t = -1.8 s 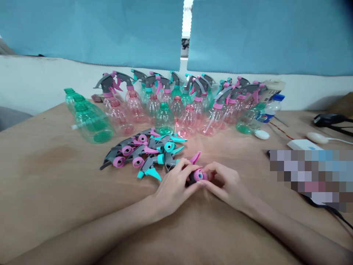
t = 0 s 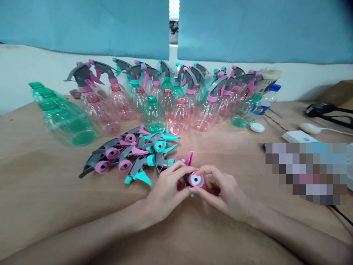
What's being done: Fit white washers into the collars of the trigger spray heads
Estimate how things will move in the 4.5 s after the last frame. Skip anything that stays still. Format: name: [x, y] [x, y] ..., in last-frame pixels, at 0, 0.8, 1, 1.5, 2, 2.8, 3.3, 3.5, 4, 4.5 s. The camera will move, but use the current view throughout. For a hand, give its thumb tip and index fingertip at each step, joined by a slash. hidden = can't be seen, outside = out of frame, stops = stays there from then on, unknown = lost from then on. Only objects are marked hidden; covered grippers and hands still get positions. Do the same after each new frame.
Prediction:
white washer: [196, 180] [200, 186] [202, 184] [199, 179] [198, 175] [202, 167] [202, 167] [200, 173] [195, 179] [194, 180]
left hand: [197, 187]/[200, 176] [196, 191]/[201, 185] [192, 185]/[200, 176] [196, 182]/[198, 173] [197, 184]/[198, 174] [195, 184]/[198, 170] [194, 182]/[199, 171] [195, 182]/[199, 171] [196, 184]/[199, 175] [195, 186]/[199, 176]
right hand: [196, 190]/[196, 179] [197, 192]/[200, 187] [195, 190]/[202, 189] [202, 184]/[203, 184] [201, 185]/[202, 181] [202, 169]/[199, 171] [206, 167]/[201, 176] [204, 172]/[203, 178] [204, 177]/[197, 181] [205, 179]/[198, 179]

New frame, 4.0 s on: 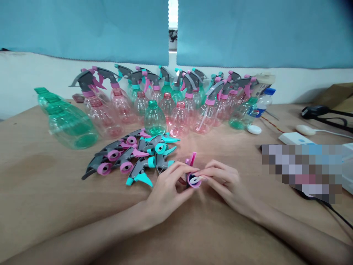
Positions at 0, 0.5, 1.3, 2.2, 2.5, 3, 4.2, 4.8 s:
pink and grey trigger spray head: [190, 174] [190, 175] [191, 176] [191, 179] [189, 180] [192, 182] [203, 167] [223, 143]
white washer: [195, 180] [194, 180] [195, 180] [196, 184] [193, 183] [196, 185] [209, 166] [221, 145]
left hand: [195, 185]/[198, 175] [195, 186]/[199, 176] [194, 186]/[200, 176] [196, 191]/[203, 177] [195, 189]/[201, 178] [198, 193]/[202, 182] [194, 188]/[196, 172] [191, 188]/[198, 183]
right hand: [203, 178]/[197, 182] [204, 179]/[198, 180] [203, 184]/[198, 178] [204, 185]/[204, 183] [198, 183]/[209, 185] [203, 187]/[206, 187] [207, 170]/[207, 165] [219, 146]/[224, 142]

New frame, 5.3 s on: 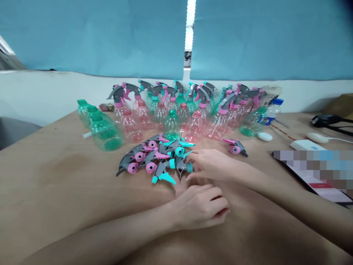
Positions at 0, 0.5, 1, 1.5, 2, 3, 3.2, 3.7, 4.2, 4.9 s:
teal and grey trigger spray head: [181, 166] [208, 161] [204, 170] [207, 171] [209, 172] [206, 170] [206, 170] [207, 173] [208, 174] [209, 176]
white washer: hidden [216, 164] [209, 174] [211, 176] [213, 176] [211, 173] [211, 173] [212, 176] [214, 177] [215, 180]
left hand: [227, 211]/[224, 211] [212, 185]/[214, 179] [211, 181]/[213, 170] [213, 182]/[216, 172] [215, 182]/[215, 174] [211, 180]/[214, 169] [211, 181]/[213, 170] [211, 183]/[214, 173] [217, 184]/[217, 174] [217, 187]/[218, 177]
right hand: [188, 175]/[187, 164] [213, 170]/[211, 164] [216, 179]/[217, 167] [222, 176]/[220, 169] [220, 176]/[219, 172] [214, 183]/[212, 173] [212, 184]/[210, 173] [214, 187]/[213, 182] [217, 183]/[216, 182] [218, 182]/[218, 186]

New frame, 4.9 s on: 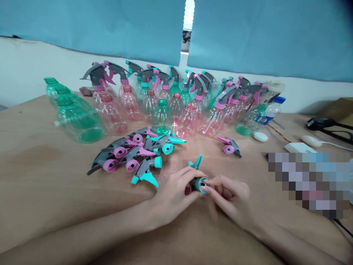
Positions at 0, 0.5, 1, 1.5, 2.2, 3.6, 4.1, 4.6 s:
white washer: [204, 185] [202, 179] [199, 178] [200, 179] [201, 181] stops
left hand: [205, 193]/[207, 182] [197, 189]/[206, 178] [199, 186]/[203, 174] [201, 187]/[203, 176] [201, 190]/[206, 178] [197, 187]/[207, 175] [199, 187]/[209, 177] [200, 188]/[209, 179]
right hand: [206, 188]/[206, 192] [204, 202]/[209, 209] [208, 191]/[205, 184] [205, 190]/[201, 180] [204, 191]/[203, 183] stops

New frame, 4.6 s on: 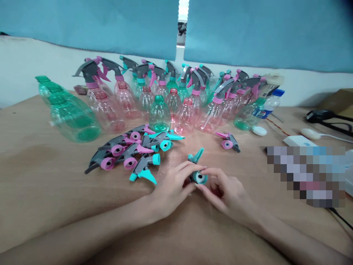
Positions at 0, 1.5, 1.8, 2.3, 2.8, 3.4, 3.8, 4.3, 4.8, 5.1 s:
white washer: [201, 177] [212, 181] [215, 175] [219, 165] [223, 175] [211, 172] [205, 182] stops
right hand: [202, 186]/[201, 178] [198, 185]/[209, 190] [211, 172]/[211, 187] [218, 159]/[209, 160] [218, 160]/[228, 183] [211, 170]/[207, 171] [208, 178]/[203, 178] [222, 169]/[216, 178] [211, 175]/[210, 181] [212, 184]/[207, 180]

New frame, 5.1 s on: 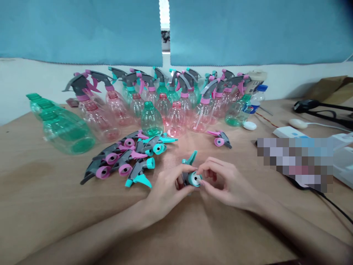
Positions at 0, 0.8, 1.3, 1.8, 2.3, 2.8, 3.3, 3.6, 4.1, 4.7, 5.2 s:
teal and grey trigger spray head: [190, 175] [188, 176] [186, 175] [184, 172] [180, 170] [185, 173] [195, 177] [194, 175] [194, 174] [196, 175] [192, 175]
white washer: [196, 180] [196, 179] [195, 178] [192, 174] [188, 171] [190, 176] [193, 178] stops
left hand: [193, 187]/[198, 174] [193, 186]/[196, 174] [188, 185]/[194, 173] [190, 181]/[192, 170] [185, 177]/[188, 167] [188, 183]/[193, 170] [192, 185]/[203, 170] [194, 186]/[198, 171] [193, 183]/[200, 169] [191, 183]/[202, 167] [195, 184]/[200, 169]
right hand: [205, 182]/[199, 179] [202, 182]/[199, 181] [196, 181]/[194, 180] [199, 179]/[195, 181] [192, 192]/[185, 174] [193, 192]/[189, 181] [196, 194]/[198, 189] [205, 182]/[200, 181] [201, 181]/[197, 176] [199, 189]/[196, 182] [202, 184]/[200, 180]

